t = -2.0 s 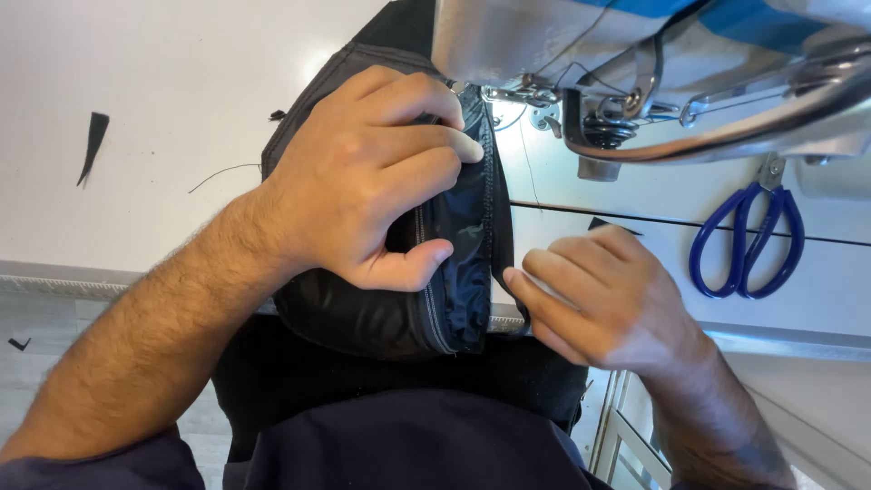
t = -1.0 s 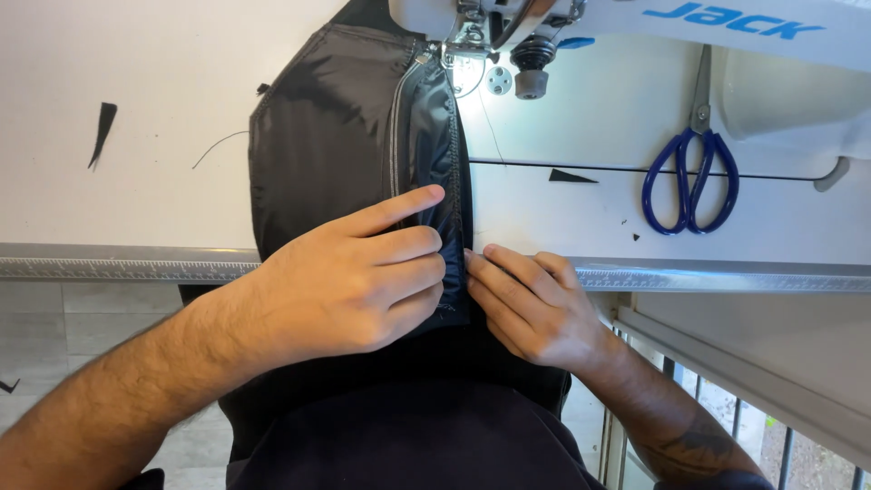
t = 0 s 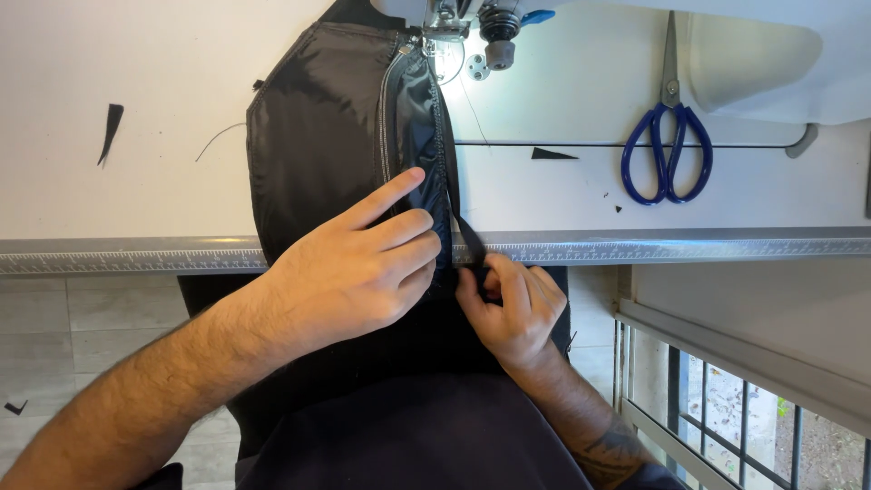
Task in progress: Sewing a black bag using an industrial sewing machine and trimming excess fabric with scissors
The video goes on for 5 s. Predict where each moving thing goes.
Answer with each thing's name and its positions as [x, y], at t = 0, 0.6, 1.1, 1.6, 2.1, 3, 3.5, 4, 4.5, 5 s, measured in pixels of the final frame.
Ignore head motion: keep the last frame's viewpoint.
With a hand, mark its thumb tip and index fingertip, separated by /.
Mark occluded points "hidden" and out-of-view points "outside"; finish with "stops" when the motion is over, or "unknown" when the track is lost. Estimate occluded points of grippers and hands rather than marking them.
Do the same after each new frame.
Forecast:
black zippered bag panel: [351, 150] [338, 166] [343, 157] [346, 149] [334, 131] stops
black binding tape: [465, 231] [471, 238] [455, 233] [448, 228] [434, 177] [433, 155] [431, 167] stops
left hand: [427, 246]/[422, 261] [436, 257]/[412, 277] [434, 255]/[409, 276] [406, 281]/[411, 176] [452, 268]/[393, 166] [431, 233]/[399, 112] [437, 223]/[395, 112] [421, 179]/[394, 114] [405, 156]/[384, 112] [407, 147]/[381, 106]
right hand: [463, 266]/[485, 262] [484, 280]/[478, 271] [446, 310]/[475, 323] [454, 322]/[463, 315] [452, 114]/[448, 110] [439, 134]/[426, 107] [435, 137]/[422, 108] [436, 137]/[423, 104] [433, 138]/[419, 94] [434, 138]/[422, 88]

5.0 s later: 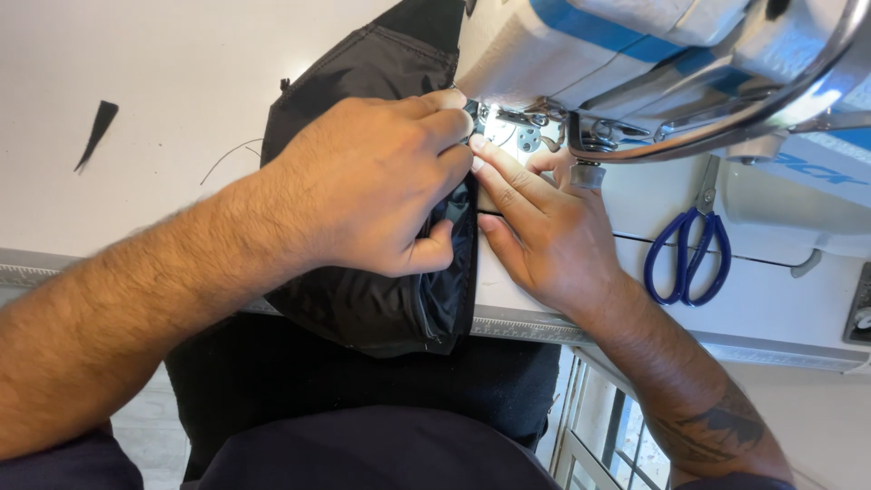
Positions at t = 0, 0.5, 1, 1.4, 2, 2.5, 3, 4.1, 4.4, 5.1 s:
black zippered bag panel: [373, 184] [372, 179] [373, 182] [374, 177] [375, 167] [377, 153] [382, 158] [376, 151] [374, 146] [370, 128]
left hand: [454, 229]/[432, 175] [451, 251]/[445, 190] [452, 262]/[438, 211] [446, 258]/[441, 206] [446, 234]/[435, 190] [454, 224]/[453, 174] [475, 281]/[470, 216] [475, 299]/[470, 253] [474, 294]/[469, 246] [471, 248]/[460, 212]
right hand: [478, 215]/[476, 160] [517, 198]/[505, 177] [499, 205]/[476, 188] [493, 212]/[473, 185] [485, 204]/[473, 167] [503, 202]/[487, 183] [512, 204]/[506, 208] [489, 216]/[478, 193] [489, 215]/[476, 187] [488, 194]/[478, 157]

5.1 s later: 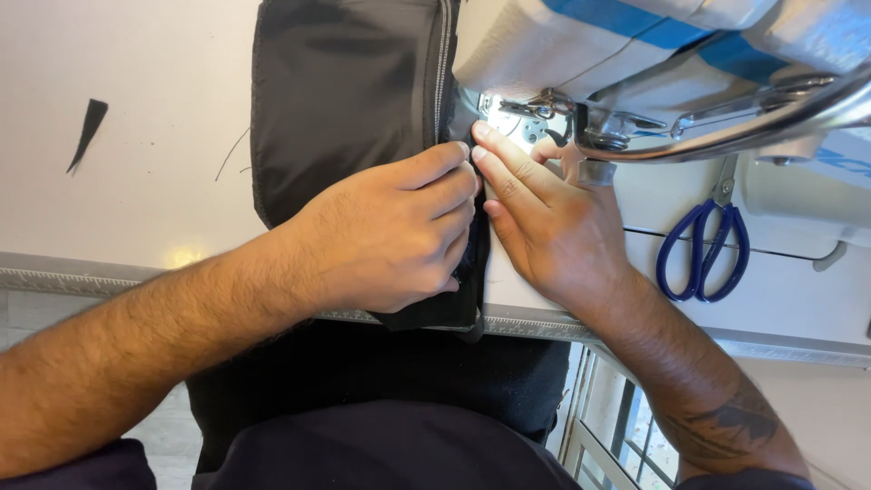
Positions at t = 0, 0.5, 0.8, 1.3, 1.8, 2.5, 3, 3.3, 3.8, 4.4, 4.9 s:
black zippered bag panel: [365, 122] [371, 128] [370, 128] [368, 126] [376, 128] [374, 132] [369, 123] [365, 115] [371, 86] stops
left hand: [472, 248]/[461, 210] [471, 271]/[468, 234] [472, 273]/[469, 238] [468, 280]/[467, 233] [421, 259]/[408, 189] [461, 243]/[456, 185] [449, 216]/[447, 171] [438, 199]/[451, 151] [447, 222]/[469, 194] [445, 243]/[465, 222] [442, 278]/[462, 221]
right hand: [491, 190]/[479, 151] [520, 189]/[504, 195] [510, 205]/[486, 196] [509, 205]/[480, 193] [505, 207]/[479, 193] [502, 204]/[479, 190] [502, 193]/[474, 178] [503, 188]/[474, 164] [513, 188]/[485, 157] [507, 200]/[486, 195] [500, 208]/[478, 194]

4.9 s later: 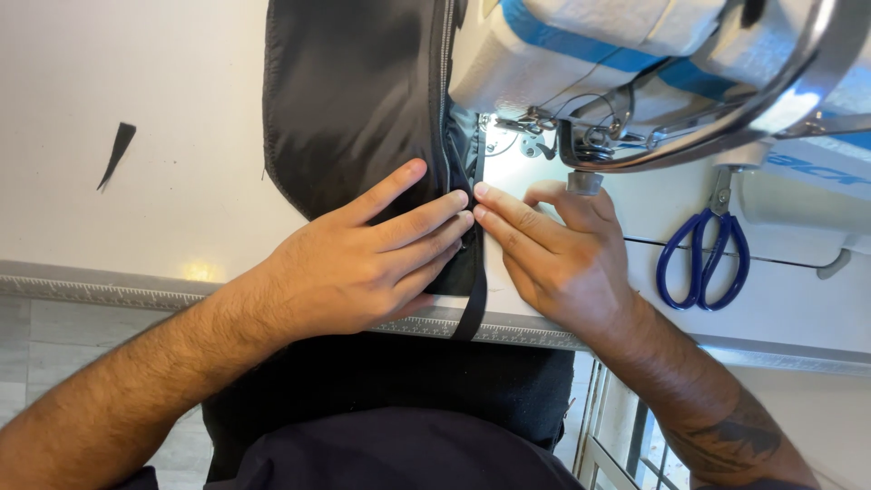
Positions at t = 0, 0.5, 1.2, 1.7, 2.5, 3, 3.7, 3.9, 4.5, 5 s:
black zippered bag panel: [370, 106] [369, 97] [369, 96] [373, 109] [378, 95] [375, 90] [370, 79] [370, 75] [372, 80] [369, 82]
black binding tape: [479, 265] [477, 263] [479, 262] [485, 263] [481, 258] [479, 257] stops
left hand: [444, 286]/[462, 231] [438, 275]/[456, 223] [439, 266]/[454, 213] [435, 240]/[431, 243] [452, 278]/[445, 240] [441, 224]/[416, 250] [440, 213]/[426, 221] [439, 205]/[427, 214] [442, 212]/[461, 206] [442, 215]/[449, 213]
right hand: [498, 218]/[477, 205] [501, 212]/[479, 196] [498, 209]/[481, 206] [495, 247]/[484, 237] [534, 215]/[504, 203] [510, 217]/[479, 194] [495, 219]/[479, 169] [494, 222]/[480, 162] [497, 236]/[484, 233] [475, 273]/[465, 276]

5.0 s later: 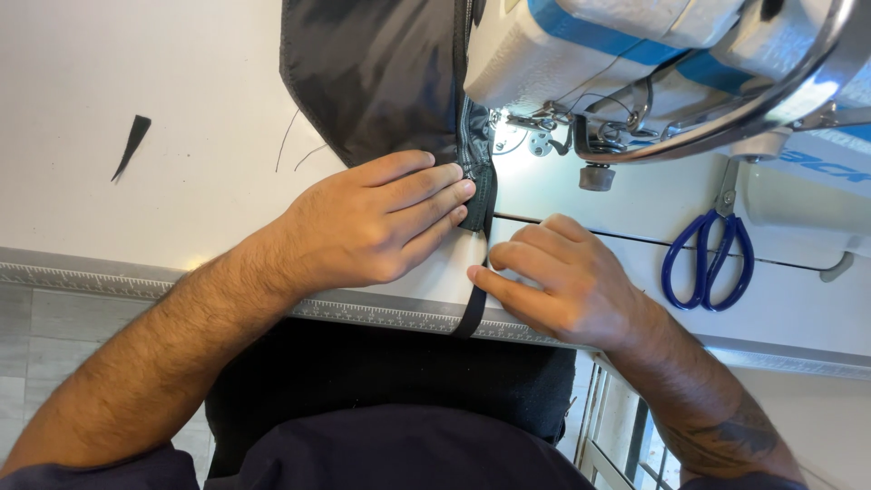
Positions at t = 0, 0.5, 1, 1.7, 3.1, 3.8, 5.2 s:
black zippered bag panel: [384, 79] [383, 88] [384, 87] [380, 71] [383, 59] stops
left hand: [452, 211]/[459, 210] [458, 219]/[461, 219] [456, 228]/[475, 228] [452, 235]/[470, 227] [438, 196]/[458, 179] [438, 184]/[457, 171] [435, 167]/[456, 160]
right hand: [483, 269]/[474, 271] [489, 290]/[497, 295] [477, 336]/[471, 318] [509, 226]/[483, 200] [508, 225]/[484, 186] [507, 225]/[487, 175] [495, 222]/[482, 175]

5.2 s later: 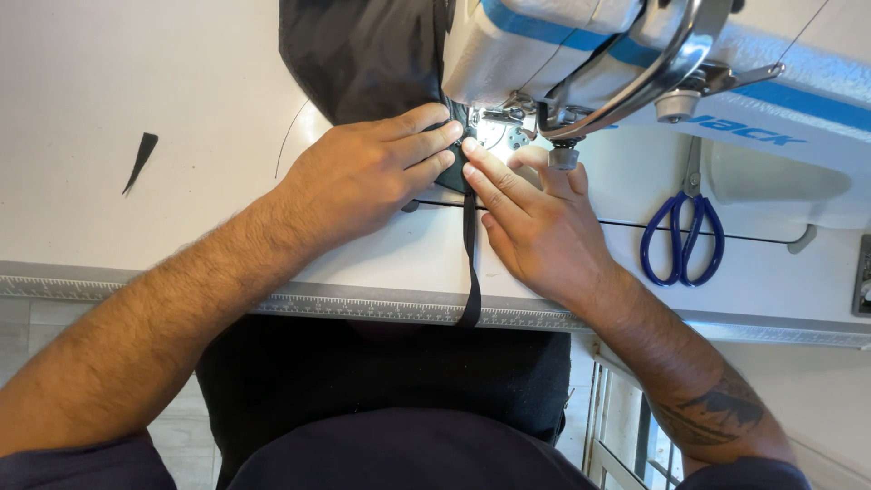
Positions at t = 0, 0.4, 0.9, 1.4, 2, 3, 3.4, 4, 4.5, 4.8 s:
left hand: [426, 162]/[444, 154] [426, 156]/[442, 148] [422, 149]/[442, 146] [437, 148]/[448, 139] [444, 153]/[445, 160] [448, 159]/[452, 162] [451, 156]/[451, 162] [446, 152]/[451, 158] stops
right hand: [484, 210]/[469, 166] [482, 212]/[469, 162] [481, 212]/[469, 159] [483, 210]/[473, 160] [489, 202]/[468, 183] [488, 210]/[470, 186] [476, 222]/[471, 187] [475, 219]/[466, 181] [473, 217]/[465, 173] [475, 216]/[466, 170]

